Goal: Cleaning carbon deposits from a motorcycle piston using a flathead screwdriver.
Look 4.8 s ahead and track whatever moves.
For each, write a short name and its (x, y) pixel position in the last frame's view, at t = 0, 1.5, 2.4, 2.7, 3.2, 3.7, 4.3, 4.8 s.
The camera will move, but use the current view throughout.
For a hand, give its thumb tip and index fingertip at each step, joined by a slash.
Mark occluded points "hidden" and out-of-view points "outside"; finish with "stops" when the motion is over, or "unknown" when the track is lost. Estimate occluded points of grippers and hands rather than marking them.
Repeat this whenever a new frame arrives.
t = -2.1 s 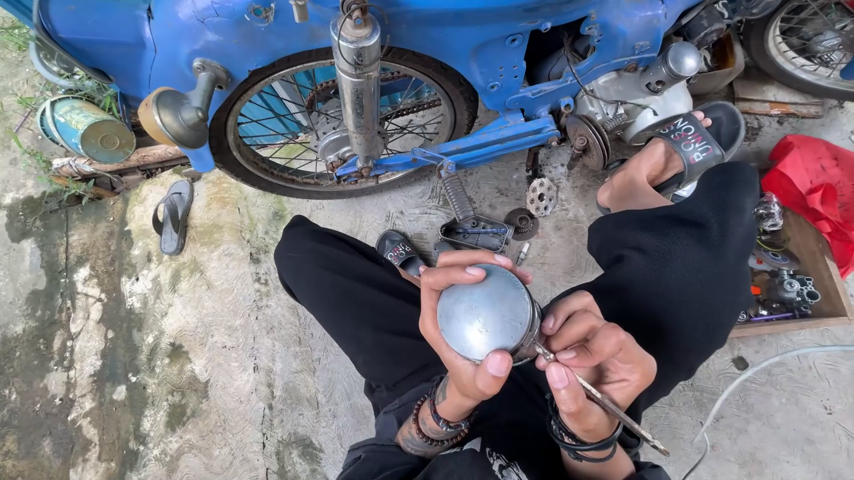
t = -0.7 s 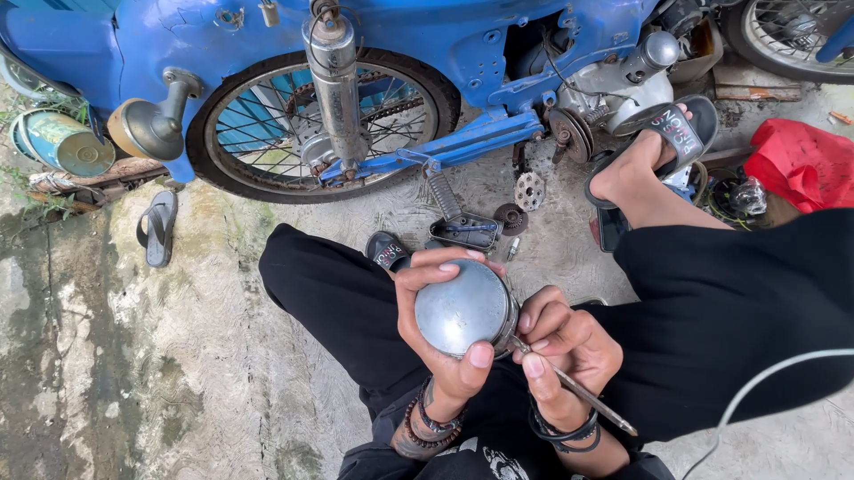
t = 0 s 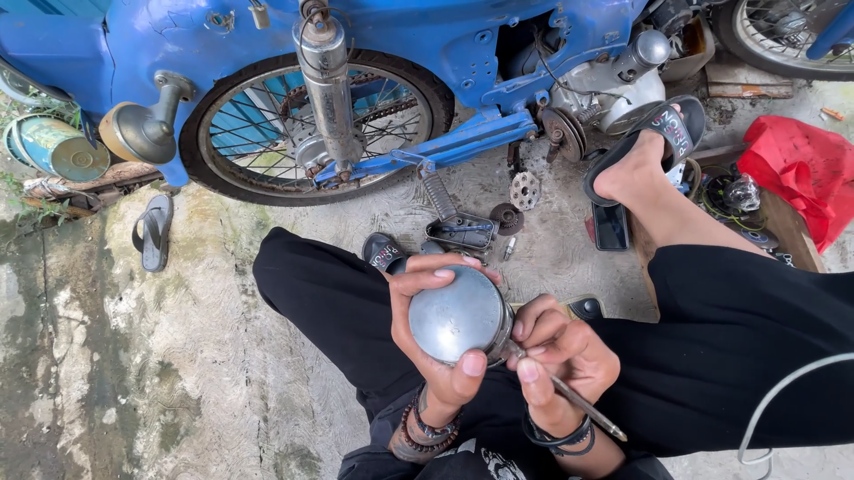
thin metal flathead screwdriver: (567, 391) (569, 404) (565, 398) (565, 399) (565, 397) (564, 392) (557, 411) (559, 399)
left hand: (483, 349)/(451, 278) (484, 354)/(455, 278) (481, 347)/(453, 273) (479, 349)/(452, 274) (480, 345)/(452, 272) (477, 339)/(448, 267) (467, 348)/(440, 278) (463, 348)/(438, 276)
right hand: (526, 361)/(543, 366) (525, 370)/(539, 369) (521, 366)/(536, 365) (521, 368)/(533, 366) (521, 365)/(533, 363) (521, 356)/(537, 356) (507, 372)/(534, 382) (513, 368)/(534, 377)

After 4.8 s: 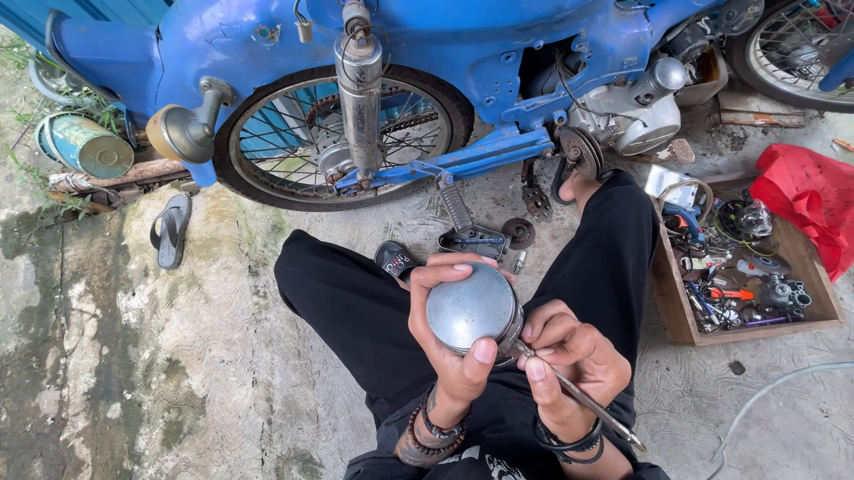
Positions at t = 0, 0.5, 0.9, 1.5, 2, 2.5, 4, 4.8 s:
left hand: (494, 337)/(468, 271) (498, 334)/(468, 271) (488, 332)/(460, 268) (489, 324)/(467, 263) (481, 323)/(463, 263) (473, 321)/(456, 263) (490, 318)/(469, 261) (490, 317)/(466, 262)
right hand: (535, 363)/(555, 373) (535, 357)/(552, 360) (528, 351)/(547, 350) (535, 346)/(553, 345) (528, 347)/(549, 344) (513, 356)/(541, 368) (527, 352)/(553, 366) (516, 357)/(552, 372)

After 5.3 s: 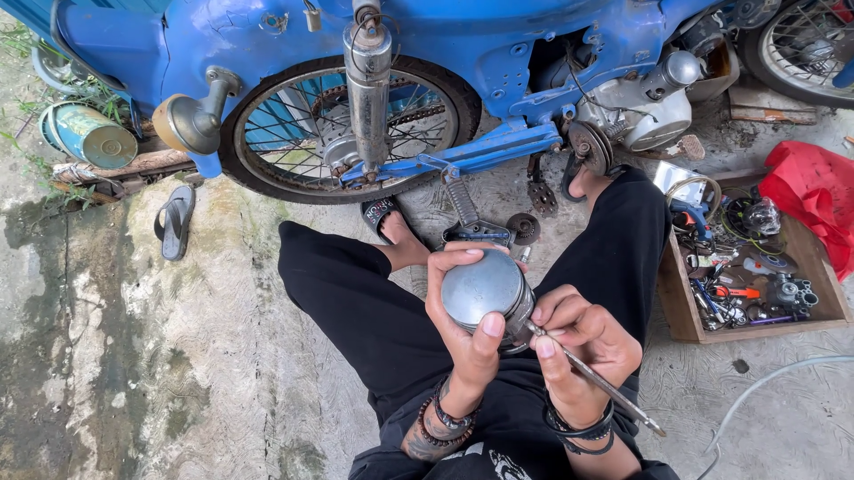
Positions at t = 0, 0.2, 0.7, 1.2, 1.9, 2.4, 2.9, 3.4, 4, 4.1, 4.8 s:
thin metal flathead screwdriver: (596, 379) (591, 381) (585, 395) (589, 389) (603, 392) (599, 386) (598, 397) (597, 383) (596, 390) (597, 388) (588, 391)
left hand: (502, 314)/(479, 257) (507, 317)/(480, 259) (498, 313)/(473, 256) (495, 320)/(474, 259) (508, 340)/(484, 273) (508, 338)/(481, 272) (498, 335)/(475, 270) (506, 338)/(479, 270) (494, 334)/(473, 269) (498, 335)/(473, 269) (501, 338)/(473, 273)
right hand: (538, 339)/(564, 351) (541, 341)/(564, 352) (527, 352)/(562, 369) (532, 355)/(560, 365) (550, 353)/(572, 365) (545, 349)/(573, 364) (534, 361)/(570, 376) (545, 349)/(568, 360) (533, 354)/(564, 368) (537, 354)/(565, 367) (539, 355)/(561, 349)

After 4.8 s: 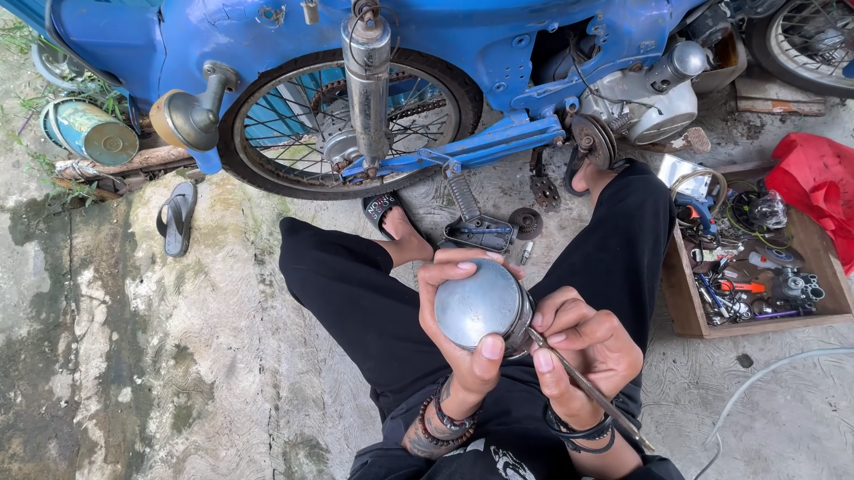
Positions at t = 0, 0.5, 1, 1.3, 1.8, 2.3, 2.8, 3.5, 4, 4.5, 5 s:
thin metal flathead screwdriver: (590, 389) (595, 395) (592, 386) (591, 395) (588, 382) (597, 399) (595, 394) (592, 404) (594, 398) (595, 406) (598, 394)
right hand: (541, 353)/(562, 347) (538, 358)/(567, 371) (545, 351)/(566, 358) (532, 357)/(565, 368) (541, 348)/(561, 355) (538, 360)/(573, 373) (540, 354)/(567, 367) (528, 367)/(562, 380) (539, 361)/(570, 372) (532, 367)/(563, 379) (548, 357)/(571, 365)

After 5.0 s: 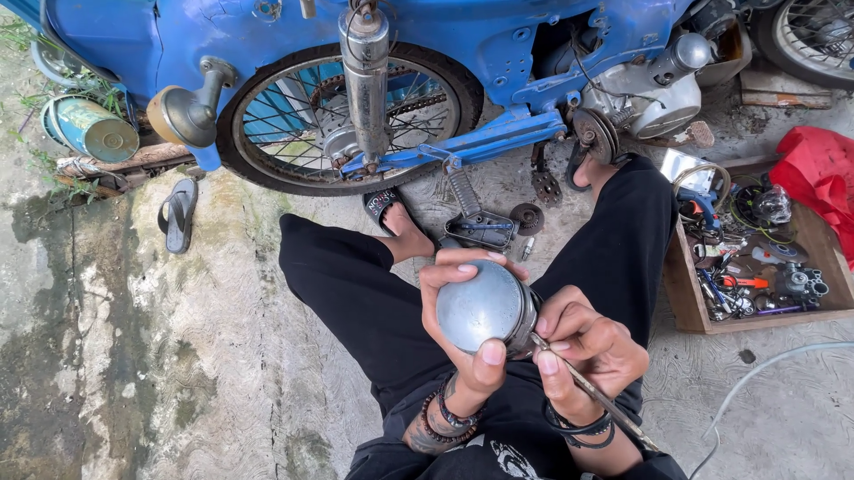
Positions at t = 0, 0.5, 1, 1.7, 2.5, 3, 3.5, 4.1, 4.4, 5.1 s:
silver metal piston: (484, 308) (484, 310) (487, 306) (484, 310) (486, 299) (484, 300) (489, 300) (492, 283) (475, 255) (488, 273)
thin metal flathead screwdriver: (596, 393) (599, 401) (600, 397) (602, 404) (597, 387) (598, 392) (601, 385) (608, 354) (614, 318) (606, 292)
left hand: (501, 343)/(474, 271) (501, 346)/(473, 276) (495, 340)/(479, 268) (502, 345)/(476, 273) (501, 329)/(478, 262) (498, 327)/(475, 263) (502, 328)/(482, 263) (470, 272)/(493, 229) (477, 254)/(463, 212) (489, 281)/(491, 230)
right hand: (546, 356)/(569, 364) (538, 367)/(572, 376) (545, 368)/(573, 372) (541, 371)/(573, 382) (543, 354)/(570, 360) (532, 362)/(562, 369) (545, 354)/(571, 361) (557, 328)/(577, 329) (566, 265)/(574, 263) (580, 251)/(563, 233)

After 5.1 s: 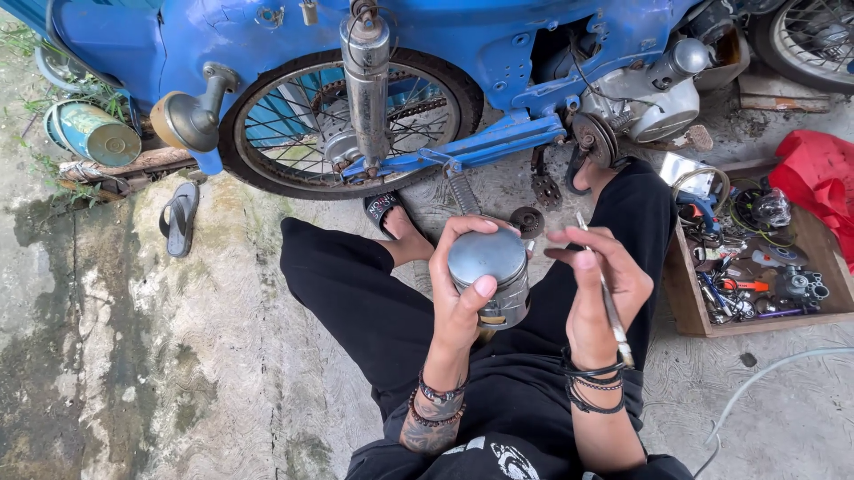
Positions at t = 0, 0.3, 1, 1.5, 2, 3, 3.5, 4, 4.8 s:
silver metal piston: (488, 272) (486, 274) (482, 275) (444, 266) (464, 272) (485, 296) stops
thin metal flathead screwdriver: (606, 292) (607, 311) (621, 296) (549, 340) (594, 349) (599, 373) stops
left hand: (490, 280)/(492, 230) (468, 274)/(490, 230) (462, 276)/(483, 229) (403, 262)/(422, 219) (441, 274)/(451, 227) (504, 321)/(477, 257) stops
right hand: (580, 251)/(563, 234) (570, 271)/(561, 272) (609, 255)/(565, 243) (516, 317)/(484, 282) (592, 317)/(543, 311) (539, 342)/(556, 335) (539, 347)/(560, 349) (537, 343)/(562, 349) (534, 347)/(563, 357)

